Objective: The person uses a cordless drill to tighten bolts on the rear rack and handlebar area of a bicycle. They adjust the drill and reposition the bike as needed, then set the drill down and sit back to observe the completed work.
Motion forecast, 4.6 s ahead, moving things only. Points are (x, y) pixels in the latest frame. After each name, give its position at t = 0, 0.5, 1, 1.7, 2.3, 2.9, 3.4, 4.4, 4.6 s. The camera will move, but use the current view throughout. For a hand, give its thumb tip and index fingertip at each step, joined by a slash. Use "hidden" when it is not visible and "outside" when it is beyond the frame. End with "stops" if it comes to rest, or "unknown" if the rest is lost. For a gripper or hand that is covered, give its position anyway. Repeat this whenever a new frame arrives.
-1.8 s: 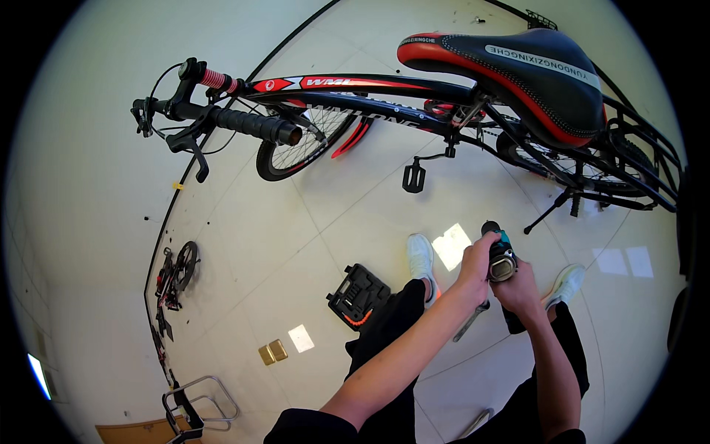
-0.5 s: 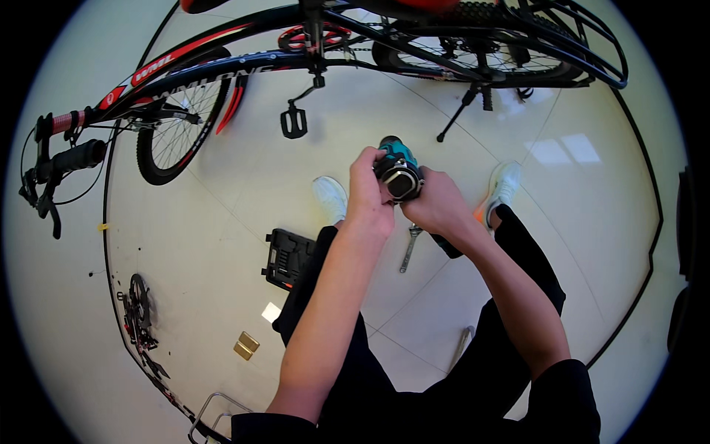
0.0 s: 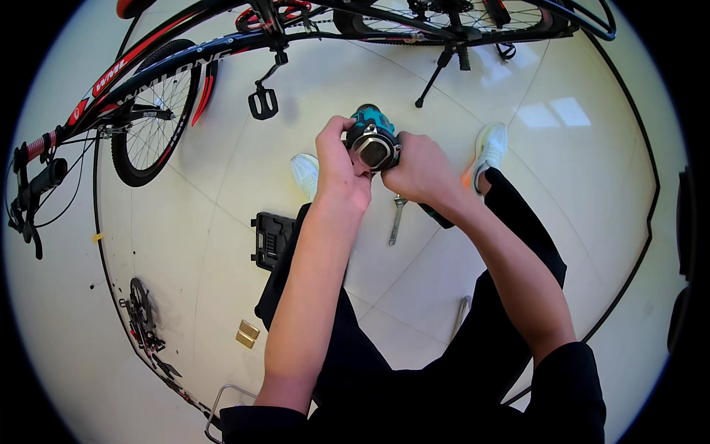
teal and black cordless drill: (374, 142) (365, 140) (360, 141) (358, 141) (361, 140) (367, 139) (360, 140) (364, 139) (371, 131)
left hand: (350, 118)/(363, 128) (340, 117)/(353, 127) (337, 117)/(349, 126) (334, 119)/(348, 128) (336, 118)/(349, 128) (343, 117)/(358, 124) (335, 118)/(351, 124) (334, 111)/(352, 113) (341, 106)/(363, 109)
right hand: (396, 170)/(403, 163) (387, 169)/(393, 162) (383, 171)/(390, 172) (383, 172)/(389, 169) (383, 172)/(393, 172) (385, 172)/(396, 174) (380, 171)/(390, 173) (376, 168)/(383, 175) (370, 167)/(374, 174)

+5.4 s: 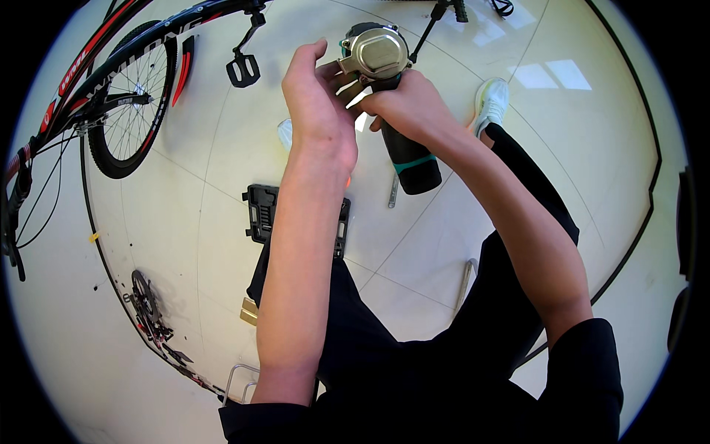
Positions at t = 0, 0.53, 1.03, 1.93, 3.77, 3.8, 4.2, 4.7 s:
teal and black cordless drill: (379, 69) (365, 78) (364, 77) (357, 81) (415, 62) (415, 63) (410, 65) (409, 64)
left hand: (317, 44)/(347, 58) (318, 47)/(349, 58) (310, 46)/(344, 59) (312, 45)/(336, 56) (376, 51)/(407, 61) (375, 52)/(406, 61) (371, 57)/(404, 66) (383, 60)/(397, 88)
right hand: (370, 106)/(364, 113) (365, 117)/(364, 116) (362, 116)/(366, 120) (355, 114)/(359, 117) (406, 93)/(391, 100) (404, 93)/(390, 101) (397, 94)/(385, 105) (398, 86)/(385, 100)

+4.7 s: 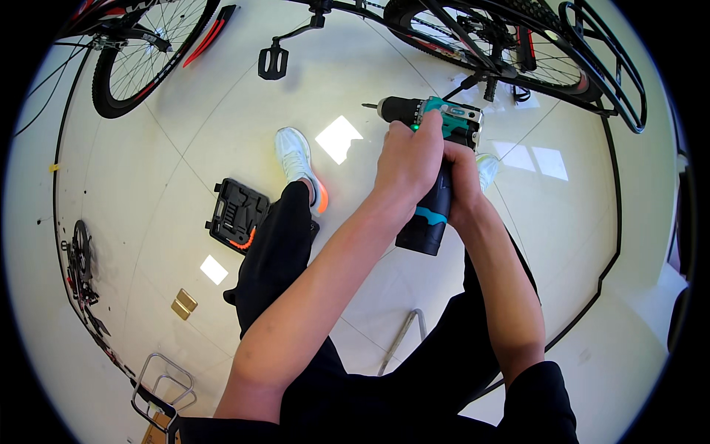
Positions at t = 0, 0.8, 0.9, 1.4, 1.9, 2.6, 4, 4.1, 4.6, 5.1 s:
teal and black cordless drill: (447, 129) (446, 129) (447, 129) (448, 129) (447, 128) (436, 125) (433, 124) (433, 124) (435, 123) (435, 119)
left hand: (432, 118)/(423, 143) (430, 117)/(418, 141) (430, 117)/(416, 141) (431, 117)/(414, 141) (429, 117)/(412, 140) (405, 112)/(415, 136) (405, 115)/(414, 143) (406, 115)/(415, 142) (408, 115)/(417, 147) (410, 112)/(410, 132)

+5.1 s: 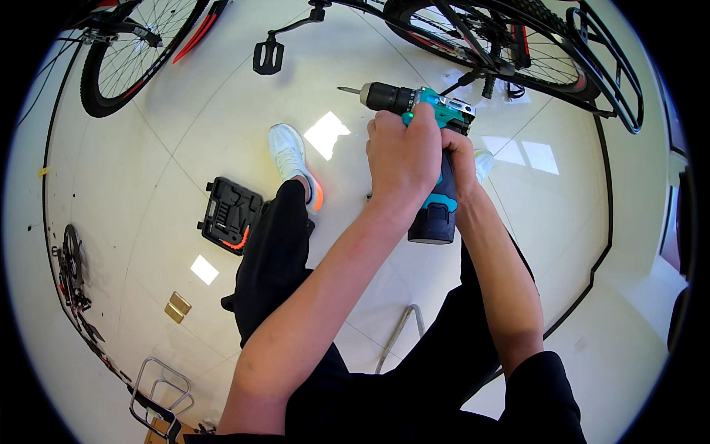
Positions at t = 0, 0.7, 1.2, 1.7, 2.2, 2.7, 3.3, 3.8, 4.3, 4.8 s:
teal and black cordless drill: (442, 117) (440, 114) (441, 115) (441, 115) (439, 114) (431, 105) (432, 106) (428, 105) (423, 97) (382, 80)
left hand: (418, 109)/(414, 129) (419, 108)/(408, 128) (419, 109)/(404, 129) (420, 110)/(405, 129) (417, 112)/(401, 129) (423, 121)/(405, 128) (430, 123)/(406, 129) (427, 120)/(406, 130) (374, 48)/(396, 83) (360, 2)/(405, 33)
right hand: (431, 141)/(417, 138) (426, 140)/(412, 134) (424, 140)/(410, 134) (423, 138)/(410, 134) (420, 138)/(405, 136) (425, 139)/(411, 135) (428, 140)/(415, 140) (425, 138)/(412, 138) (396, 143)/(391, 108) (382, 128)/(399, 56)

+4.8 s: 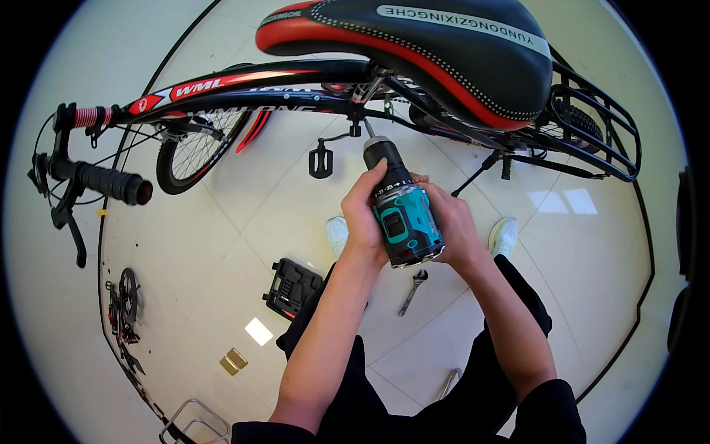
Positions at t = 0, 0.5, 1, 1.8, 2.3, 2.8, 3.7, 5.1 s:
teal and black cordless drill: (402, 211) (427, 186) (447, 186) (458, 197) (453, 198) (459, 192) (454, 195) (454, 198)
left hand: (378, 158)/(413, 174) (410, 126)/(438, 145) (432, 134)/(446, 145) (452, 154)/(456, 164) (447, 149)/(455, 164) (406, 124)/(443, 135) (385, 112)/(450, 131) (432, 133)/(449, 157)
right hand: (407, 240)/(414, 184) (421, 197)/(432, 155) (437, 191)/(443, 163) (452, 180)/(448, 164) (444, 186)/(445, 166) (441, 191)/(445, 171) (455, 181)/(445, 166) (457, 179)/(439, 181)

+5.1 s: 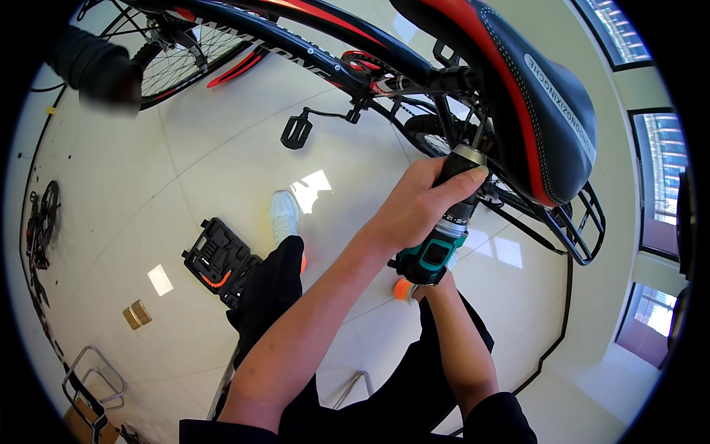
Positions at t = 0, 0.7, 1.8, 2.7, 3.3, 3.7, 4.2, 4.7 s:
teal and black cordless drill: (446, 228) (443, 230) (438, 280) (467, 262) (454, 262) (448, 256) (448, 235) (446, 224)
left hand: (477, 171)/(471, 195) (473, 160)/(466, 169) (477, 266)/(472, 248) (508, 252)/(496, 236) (490, 245)/(473, 230) (480, 234)/(469, 232) (474, 213)/(459, 225) (475, 220)/(449, 217)
right hand: (443, 206)/(424, 201) (449, 205)/(432, 193) (413, 273)/(440, 251) (441, 274)/(482, 239) (432, 267)/(463, 246) (427, 268)/(454, 247) (433, 256)/(455, 239) (435, 248)/(457, 233)

